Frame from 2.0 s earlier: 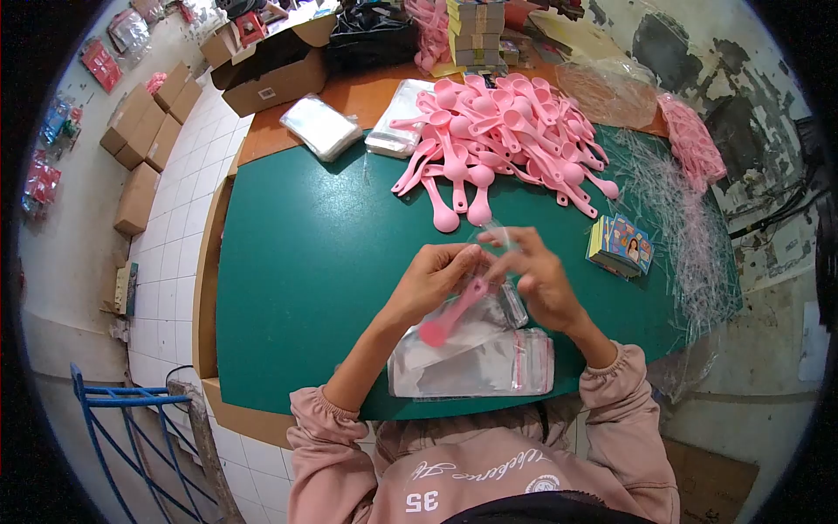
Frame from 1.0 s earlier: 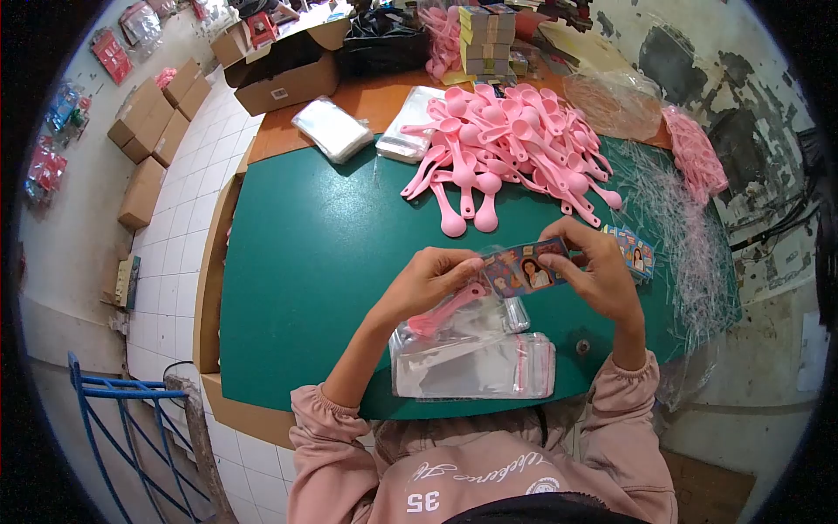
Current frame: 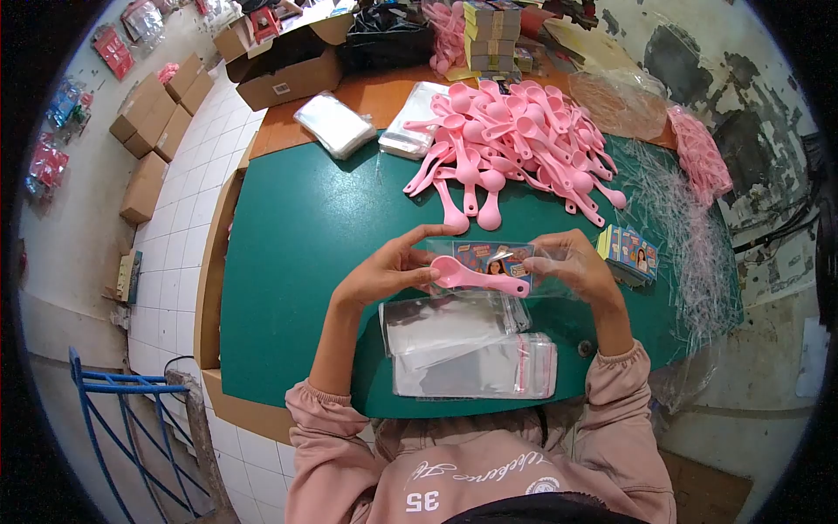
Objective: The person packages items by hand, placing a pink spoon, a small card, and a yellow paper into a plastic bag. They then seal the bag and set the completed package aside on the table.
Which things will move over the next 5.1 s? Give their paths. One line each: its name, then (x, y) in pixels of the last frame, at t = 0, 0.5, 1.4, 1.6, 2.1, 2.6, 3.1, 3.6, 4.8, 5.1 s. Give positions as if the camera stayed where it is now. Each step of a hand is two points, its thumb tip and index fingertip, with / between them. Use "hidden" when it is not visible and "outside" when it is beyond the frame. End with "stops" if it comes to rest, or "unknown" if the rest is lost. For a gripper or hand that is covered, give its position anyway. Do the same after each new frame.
pink plastic spoon: (477, 278) hidden hidden hidden (474, 322) (492, 312) (497, 328) (495, 335) (461, 321) (435, 321)
clear plastic bag: (487, 269) (470, 289) (468, 298) (466, 299) (455, 289) (467, 285) (468, 295) (463, 302) (430, 284) (415, 281)
picture card with yellow back: (492, 262) (469, 278) (468, 290) (466, 290) (455, 280) (464, 277) (467, 292) (462, 298) (428, 279) (412, 271)
left hand: (444, 275)/(451, 231) (463, 339)/(440, 301) (459, 359)/(445, 317) (458, 356)/(437, 304) (448, 350)/(473, 331) (450, 352)/(458, 328) (467, 354)/(460, 343) (459, 356)/(449, 345) (419, 344)/(398, 293) (399, 333)/(406, 298)
right hand: (524, 267)/(529, 265) (494, 354)/(486, 326) (471, 384)/(472, 365) (471, 375)/(473, 365) (583, 259)/(581, 244) (502, 340)/(504, 322) (502, 330)/(505, 330) (500, 323)/(508, 314) (458, 294)/(451, 295) (462, 277)/(454, 277)

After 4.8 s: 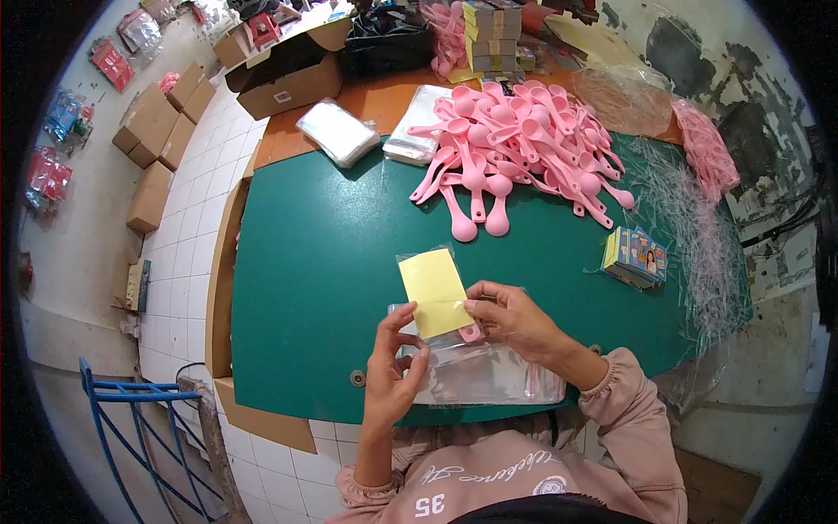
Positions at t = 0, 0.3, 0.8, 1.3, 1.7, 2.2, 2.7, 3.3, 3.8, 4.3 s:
pink plastic spoon: (470, 333) (444, 333) (276, 247) stops
clear plastic bag: (439, 297) (423, 295) (264, 233) stops
picture card with yellow back: (436, 292) (420, 285) (261, 229) stops
pink plastic spoon: (498, 215) (498, 215) (518, 231) (545, 245) (535, 277) (544, 263) (474, 322) (427, 271) (461, 287) (451, 294)
clear plastic bag: hidden hidden (484, 320) (481, 314) (462, 306) (468, 313) (472, 318) (439, 263) (479, 276) (464, 284)
picture card with yellow back: hidden hidden hidden hidden hidden hidden hidden (652, 253) (593, 242) (539, 234)
left hand: (429, 354)/(407, 305) (409, 344)/(415, 309) (464, 306)/(463, 276) (478, 298)/(470, 287) (476, 290)/(468, 278) (485, 300)/(488, 267) (488, 291)/(493, 304) (406, 226)/(442, 227) (487, 250)/(498, 257) (483, 242)/(493, 254)
right hand: (467, 304)/(460, 305) (470, 286)/(462, 286) (524, 223)/(513, 211) (563, 253)/(560, 245) (560, 271)/(559, 267) (577, 251)/(591, 232) (519, 304)/(516, 288) (660, 246)/(675, 236) (595, 229)/(603, 220) (541, 225)/(547, 215)

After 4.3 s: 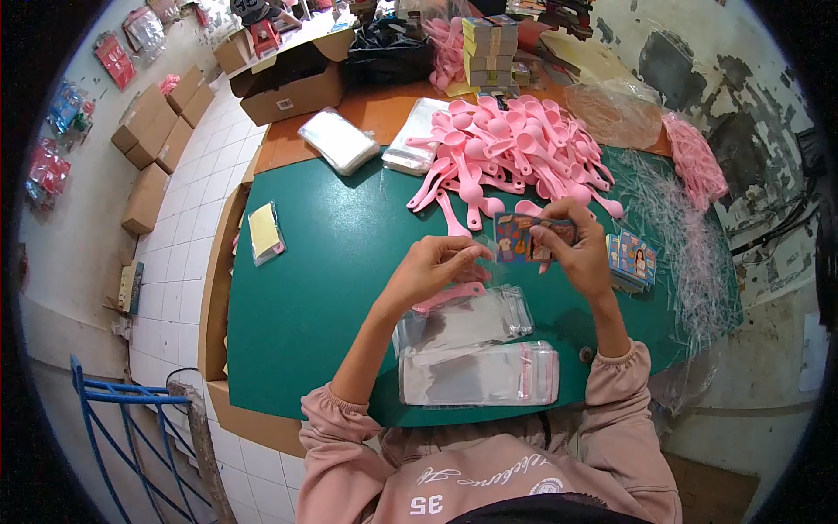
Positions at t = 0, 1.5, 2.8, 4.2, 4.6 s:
pink plastic spoon: (448, 296) (456, 300) (451, 279) (507, 298) (511, 293)
clear plastic bag: (461, 286) (470, 291) (481, 270) (503, 290) (495, 270)
picture card with yellow back: (532, 238) (509, 275) (516, 267) (502, 282) (493, 258)
left hand: (479, 247)/(488, 259) (481, 268)/(479, 265) (440, 276)/(446, 270) (458, 283)/(467, 259) (470, 343)/(458, 304)
right hand: (534, 230)/(540, 221) (513, 268)/(515, 255) (534, 264)/(532, 255) (534, 287)/(533, 278) (508, 357)/(504, 326)

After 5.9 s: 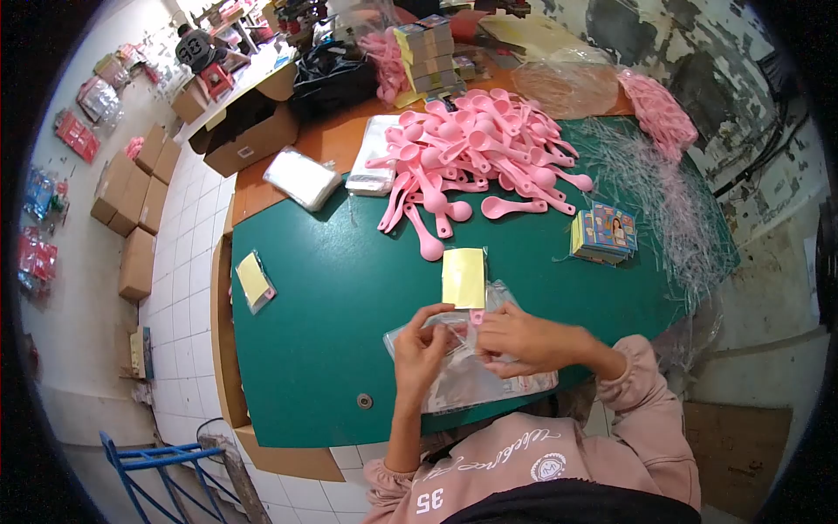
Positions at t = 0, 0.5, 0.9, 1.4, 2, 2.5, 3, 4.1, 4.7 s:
pink plastic spoon: (477, 316) (486, 306) (494, 308) (496, 308) (497, 311) (497, 311) (493, 323) (295, 300) (295, 300)
clear plastic bag: (463, 288) (468, 283) (473, 285) (475, 284) (475, 283) (473, 284) (462, 299) (275, 294) (275, 294)
picture card with yellow back: (463, 278) (466, 272) (470, 276) (471, 276) (472, 277) (470, 277) (459, 293) (271, 291) (271, 291)
pink plastic spoon: (512, 207) (512, 207) (512, 207) (512, 207) (512, 207) (512, 207) (512, 207) (491, 230) (507, 221)
clear plastic bag: hidden hidden hidden hidden hidden hidden hidden (472, 316) (465, 289)
left hand: (442, 327)/(450, 310) (455, 323)/(469, 316) (468, 335)/(469, 314) (463, 324)/(457, 318) (462, 314)/(451, 311) (458, 309)/(447, 300) (453, 307)/(427, 292) (458, 311)/(449, 291) (459, 274)/(461, 259)
right hand: (490, 373)/(486, 357) (534, 307)/(533, 248) (500, 322)/(503, 308) (500, 302)/(501, 302) (500, 301)/(508, 298) (498, 302)/(501, 288) (497, 316)/(489, 287) (513, 236)/(505, 225) (535, 203)/(529, 194)

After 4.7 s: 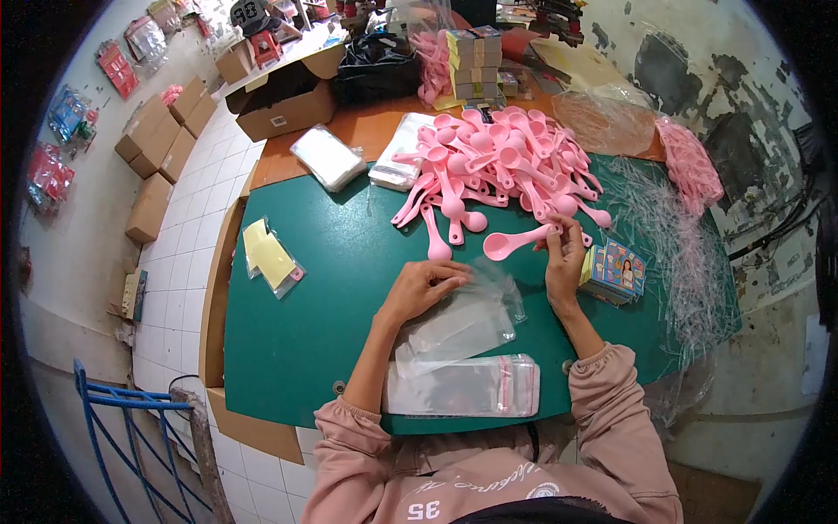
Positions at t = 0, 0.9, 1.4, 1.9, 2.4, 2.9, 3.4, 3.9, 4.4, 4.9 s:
pink plastic spoon: (520, 240) (505, 254) (499, 265) (493, 271) (446, 309) (434, 301) (444, 299) (437, 290) (453, 294) (484, 296)
clear plastic bag: (465, 299) (461, 295) (467, 298) (466, 297) (456, 297) (443, 288) (454, 293) (449, 281) (466, 282) (483, 285)
picture card with yellow back: hidden hidden hidden hidden hidden (633, 265) (519, 231) (507, 238) (485, 265) (484, 277)
left hand: (462, 283)/(467, 268) (458, 268)/(455, 257) (463, 280)/(468, 258) (466, 286)/(472, 268) (473, 266)/(481, 245) (448, 253)/(459, 260) (470, 258)/(478, 266) (465, 249)/(471, 253) (482, 259)/(483, 229) (450, 280)/(449, 247)
right hand: (551, 227)/(547, 217) (533, 237)/(530, 230) (531, 250)/(530, 241) (512, 257)/(526, 245) (497, 291)/(484, 267) (643, 256)/(654, 249) (536, 224)/(534, 216) (521, 226)/(518, 217) (504, 270)/(501, 254) (513, 276)/(516, 270)

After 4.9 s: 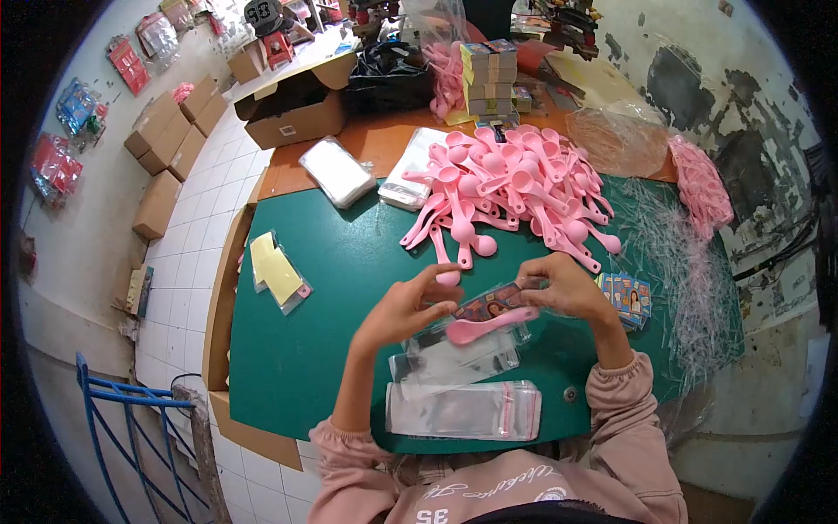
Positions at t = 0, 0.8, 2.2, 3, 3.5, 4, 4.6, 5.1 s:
pink plastic spoon: (490, 325) (511, 326) (500, 351) (505, 353) (502, 355) (507, 358) stops
clear plastic bag: (490, 314) (492, 309) (488, 324) stops
picture card with yellow back: (491, 307) (488, 297) (486, 314) (488, 317) (485, 319) (489, 325) stops
left hand: (458, 309)/(457, 274) (465, 381)/(450, 347) (473, 370)/(477, 353) (480, 371)/(479, 350) (476, 371)/(481, 364) (461, 377)/(466, 364) (481, 373)/(474, 367) (477, 369)/(472, 353)
right hand: (520, 307)/(523, 300) (514, 368)/(504, 360) (492, 397)/(492, 378) (493, 401)/(496, 389) (625, 266)/(629, 250) (518, 373)/(519, 359) (516, 357)/(516, 354) (518, 353)/(514, 330)

